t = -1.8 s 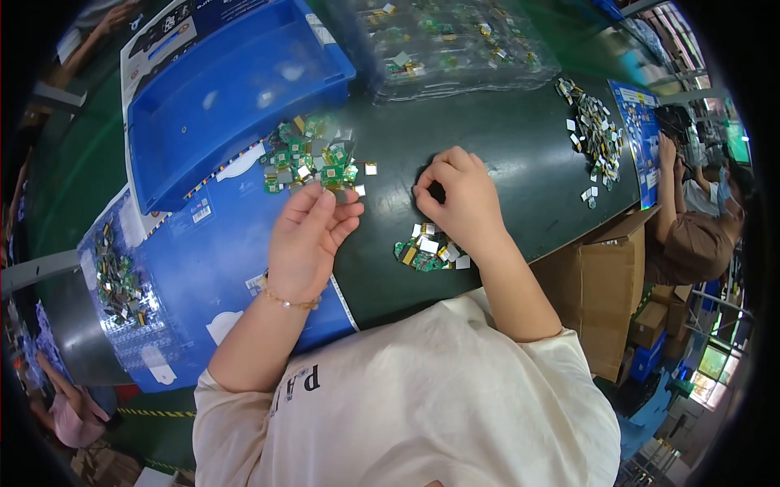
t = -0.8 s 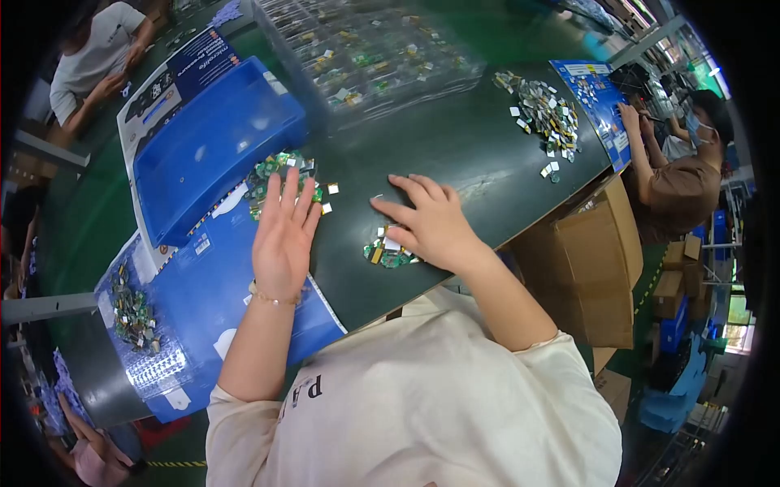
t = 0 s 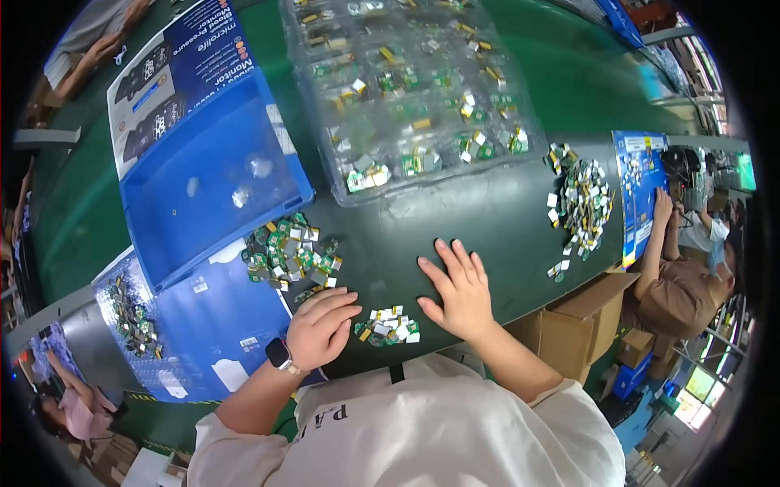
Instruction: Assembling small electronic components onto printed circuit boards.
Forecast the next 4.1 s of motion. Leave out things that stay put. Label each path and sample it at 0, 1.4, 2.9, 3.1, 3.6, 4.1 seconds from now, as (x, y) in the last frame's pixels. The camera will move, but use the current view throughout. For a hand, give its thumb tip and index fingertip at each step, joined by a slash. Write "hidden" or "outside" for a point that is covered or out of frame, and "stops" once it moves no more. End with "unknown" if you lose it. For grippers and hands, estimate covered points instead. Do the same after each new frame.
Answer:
small green circuit board with display: hidden hidden (361, 306) (350, 312) (357, 327) (338, 312)
left hand: (345, 322)/(356, 312) (366, 330)/(367, 316) (350, 306)/(347, 301) (344, 308)/(349, 303) (348, 323)/(363, 317) (332, 311)/(344, 303)
right hand: (425, 301)/(424, 263) (408, 332)/(420, 318) (411, 334)/(409, 332) (395, 347)/(388, 340) (368, 337)/(364, 334) (345, 330)/(344, 328)

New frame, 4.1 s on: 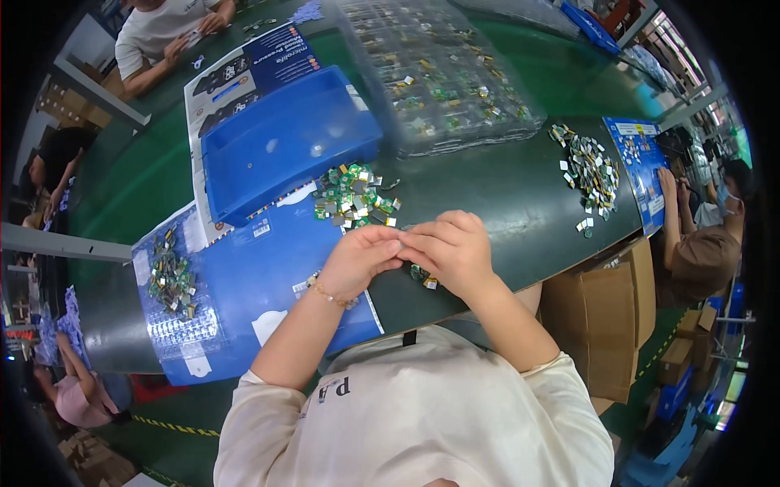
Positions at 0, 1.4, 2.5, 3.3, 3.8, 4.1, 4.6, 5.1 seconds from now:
small green circuit board with display: (401, 239) (389, 231) (425, 268) (425, 268) (421, 264) stops
left hand: (394, 244)/(405, 239) (378, 232)/(388, 224) (409, 275)/(414, 260) (402, 267)/(417, 262) (397, 260)/(414, 256) stops
right hand: (407, 255)/(409, 241) (363, 126)/(357, 118) (432, 277)/(438, 273) (425, 270)/(430, 270) (424, 267)/(430, 266) (424, 266)/(431, 263) (420, 266)/(433, 262) (420, 264)/(438, 261)

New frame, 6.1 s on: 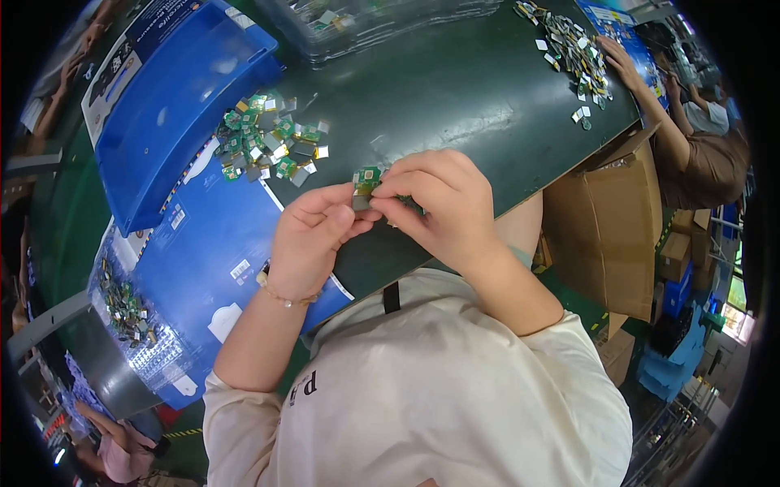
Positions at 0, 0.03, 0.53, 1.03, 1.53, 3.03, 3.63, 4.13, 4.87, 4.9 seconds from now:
small green circuit board with display: (364, 186) (365, 186) (361, 190) (318, 166) hidden hidden hidden hidden hidden hidden
small green circuit board with display: hidden hidden hidden hidden hidden (347, 190) (306, 165) (310, 183) (370, 193) (371, 194)
left hand: (346, 211)/(358, 188) (347, 211)/(358, 188) (350, 213)/(352, 191) (313, 187)/(322, 160) (245, 165)/(295, 134) (340, 195)/(341, 175) (284, 176)/(293, 153) (283, 184)/(306, 174) (355, 207)/(357, 180) (357, 211)/(358, 184)
right hand: (385, 204)/(389, 193) (386, 203)/(389, 192) (382, 194)/(384, 185) (398, 156)/(403, 152) (390, 139)/(399, 130) (358, 205)/(347, 180) (247, 47)/(243, 42) (328, 175)/(307, 158) (378, 190)/(383, 190) (379, 193)/(384, 192)

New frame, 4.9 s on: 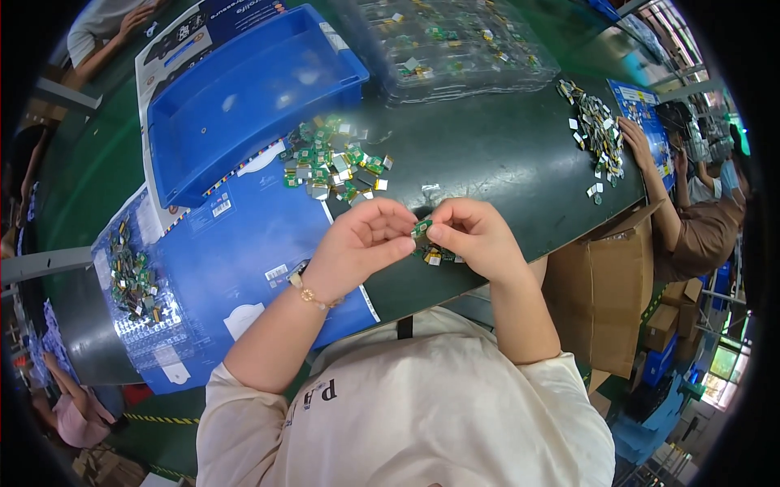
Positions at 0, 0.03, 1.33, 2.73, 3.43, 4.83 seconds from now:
left hand: (406, 239)/(411, 217) (408, 244)/(412, 221) (396, 227)/(407, 226) (393, 221)/(404, 221) (393, 221)/(406, 221) (404, 234)/(412, 229)
right hand: (428, 229)/(431, 230) (428, 232)/(431, 232) (419, 244)/(428, 242) (419, 240)/(430, 238) stops

